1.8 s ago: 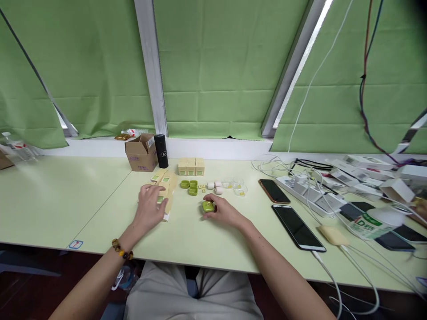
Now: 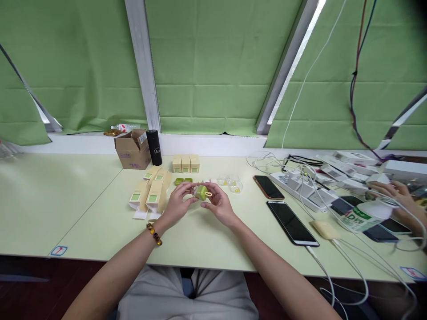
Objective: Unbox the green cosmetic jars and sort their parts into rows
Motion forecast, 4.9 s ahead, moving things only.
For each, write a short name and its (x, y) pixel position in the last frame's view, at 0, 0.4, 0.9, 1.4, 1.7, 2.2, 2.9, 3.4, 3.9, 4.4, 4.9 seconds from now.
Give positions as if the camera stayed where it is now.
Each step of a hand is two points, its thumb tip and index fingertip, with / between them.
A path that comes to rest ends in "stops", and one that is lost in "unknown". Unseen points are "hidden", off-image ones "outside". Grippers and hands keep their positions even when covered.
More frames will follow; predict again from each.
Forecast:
green jar base: (202, 192) (200, 189) (198, 192) (183, 183) (184, 184) (182, 184) (182, 185) (183, 185) (184, 187) (190, 192) (197, 188)
clear plastic jar cover: (197, 193) (200, 195) (202, 194) (209, 189) (209, 189) (222, 180) (232, 186) (231, 184) (226, 185) stops
white jar insert: hidden hidden hidden (188, 183) (189, 184) (188, 184) (189, 185) (189, 185) (190, 186) (194, 192) (200, 188)
small yellow pull loop: (209, 194) (198, 186) (194, 190) hidden hidden hidden hidden hidden hidden hidden hidden
left hand: (198, 198)/(198, 186) (197, 195)/(197, 186) (193, 191)/(195, 193) (180, 180)/(180, 183) (181, 181)/(180, 184) (182, 182)/(181, 185) (182, 182)/(181, 185) (183, 183)/(181, 185) (187, 185)/(185, 187) (194, 192)/(195, 190) (191, 193)/(194, 181)
right hand: (200, 202)/(203, 186) (201, 199)/(203, 186) (198, 201)/(204, 183) (207, 195)/(210, 183) (207, 195)/(213, 184) (228, 180)/(226, 184) (233, 188)/(229, 189) (232, 189)/(228, 190) (225, 187)/(222, 178) (193, 198)/(193, 184) (200, 196)/(201, 184)

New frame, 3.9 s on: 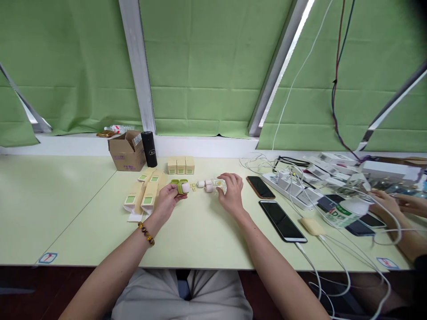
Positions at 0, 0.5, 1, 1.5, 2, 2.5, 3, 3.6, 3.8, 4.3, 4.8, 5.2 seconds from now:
green jar base: (179, 188) (185, 193) (192, 190) (196, 192) (192, 192) (189, 193) stops
white jar insert: (185, 188) (189, 193) (194, 189) (191, 194) (191, 192) (193, 193) stops
left hand: (182, 187)/(180, 188) (189, 194)/(190, 191) (186, 194)/(189, 182) (191, 198)/(195, 187) (191, 197)/(193, 186) (193, 199)/(193, 189) (189, 195)/(194, 189) (186, 195)/(193, 190) (186, 194)/(193, 190) (191, 196)/(193, 188) stops
right hand: (219, 187)/(217, 179) (188, 199)/(188, 185) (195, 197)/(195, 185) (197, 195)/(197, 184) (198, 191)/(196, 186) (196, 197)/(190, 188) (195, 199)/(190, 189) (194, 198)/(188, 188) (195, 198)/(189, 188) (196, 198)/(191, 189) stops

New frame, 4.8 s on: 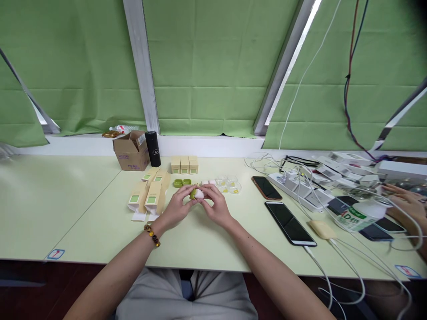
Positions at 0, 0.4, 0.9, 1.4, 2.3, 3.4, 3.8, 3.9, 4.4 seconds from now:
green jar base: (193, 193) (193, 193) (193, 194) (192, 195) (191, 190) (188, 187) stops
white jar insert: (199, 194) (198, 194) (197, 197) (196, 196) (212, 183) (208, 187) (206, 188) stops
left hand: (198, 199)/(199, 186) (197, 197)/(199, 187) (193, 196)/(197, 187) (192, 195)/(198, 189) (193, 194)/(191, 182) (190, 192)/(187, 180) stops
right hand: (199, 198)/(195, 188) (198, 198)/(196, 190) (198, 200)/(194, 191) (199, 199)/(194, 189) (217, 182)/(209, 182) (212, 191)/(208, 180) (212, 192)/(203, 185) stops

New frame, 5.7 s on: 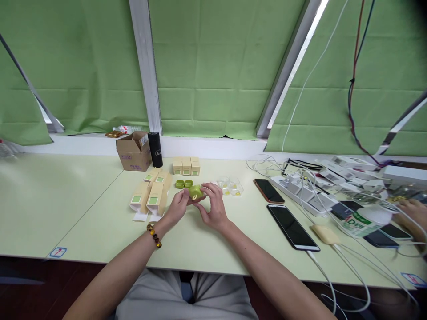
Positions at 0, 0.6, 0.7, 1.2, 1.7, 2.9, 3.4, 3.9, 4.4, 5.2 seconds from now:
green jar base: (195, 193) (199, 195) (200, 194) (199, 195) (198, 197) (197, 196) (197, 198) (199, 198) (199, 196) (190, 185)
small yellow pull loop: (194, 197) (195, 194) (195, 193) (194, 195) (193, 196) hidden hidden hidden (199, 197) (209, 192)
left hand: (189, 189)/(199, 192) (194, 193)/(194, 187) (194, 195)/(194, 186) (194, 195)/(196, 194) (193, 195)/(194, 196) (195, 201)/(197, 190) (195, 202)/(200, 192) (195, 201)/(200, 192) (195, 200)/(199, 190) (190, 190)/(186, 180)
right hand: (198, 203)/(201, 189) (201, 201)/(201, 189) (201, 200)/(201, 188) (200, 202)/(199, 189) (200, 203)/(197, 190) (203, 201)/(200, 190) (206, 197)/(199, 197) (204, 197)/(200, 200) (204, 198)/(200, 201) (213, 193)/(209, 193)

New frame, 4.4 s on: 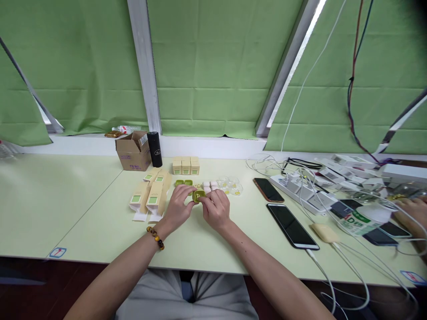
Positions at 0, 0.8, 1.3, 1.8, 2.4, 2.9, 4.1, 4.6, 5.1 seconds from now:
green jar base: (198, 196) (189, 185) (179, 180) (175, 186) stops
small yellow pull loop: (199, 196) (208, 192) (207, 192) (200, 191) (196, 189) stops
left hand: (195, 199)/(198, 190) (189, 190)/(186, 180) (178, 182)/(178, 186) (175, 187)/(181, 190) (172, 195)/(175, 201) (171, 195)/(175, 200) (183, 192)/(186, 195) (192, 199)/(188, 207) (190, 198)/(189, 202)
right hand: (204, 197)/(200, 201) (212, 193)/(208, 193) (211, 192)/(208, 193) (205, 191)/(201, 193) (199, 190)/(196, 192) (199, 191)/(195, 193) (220, 181)/(216, 178) (227, 175)/(224, 170) (203, 172)/(198, 160)

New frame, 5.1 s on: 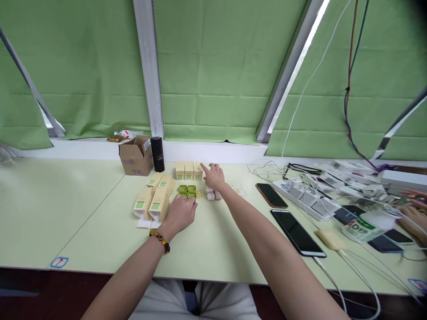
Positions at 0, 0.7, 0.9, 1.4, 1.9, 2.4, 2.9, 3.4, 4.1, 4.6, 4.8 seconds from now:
closed cream carton: (198, 172) (197, 174) (197, 175) (203, 195) (204, 209) (205, 208) (204, 207) (201, 196) (201, 198) (204, 208) (205, 208)
left hand: (195, 203)/(193, 208) (196, 202)/(194, 207) (195, 202)/(194, 206) (189, 201)/(192, 190) (193, 214)/(200, 193) (192, 214)/(198, 195) (208, 216)/(200, 203) (195, 205)/(199, 200) (198, 208)/(205, 201) (202, 214)/(206, 208) (204, 214)/(206, 208)
right hand: (206, 178)/(201, 165) (200, 178)/(201, 171) (200, 177)/(201, 171) (208, 196)/(211, 185) (211, 217)/(211, 198) (219, 210)/(213, 201) (220, 206)/(217, 198) (223, 200)/(223, 191) (209, 211)/(213, 193) (209, 213)/(208, 193) (210, 214)/(209, 194)

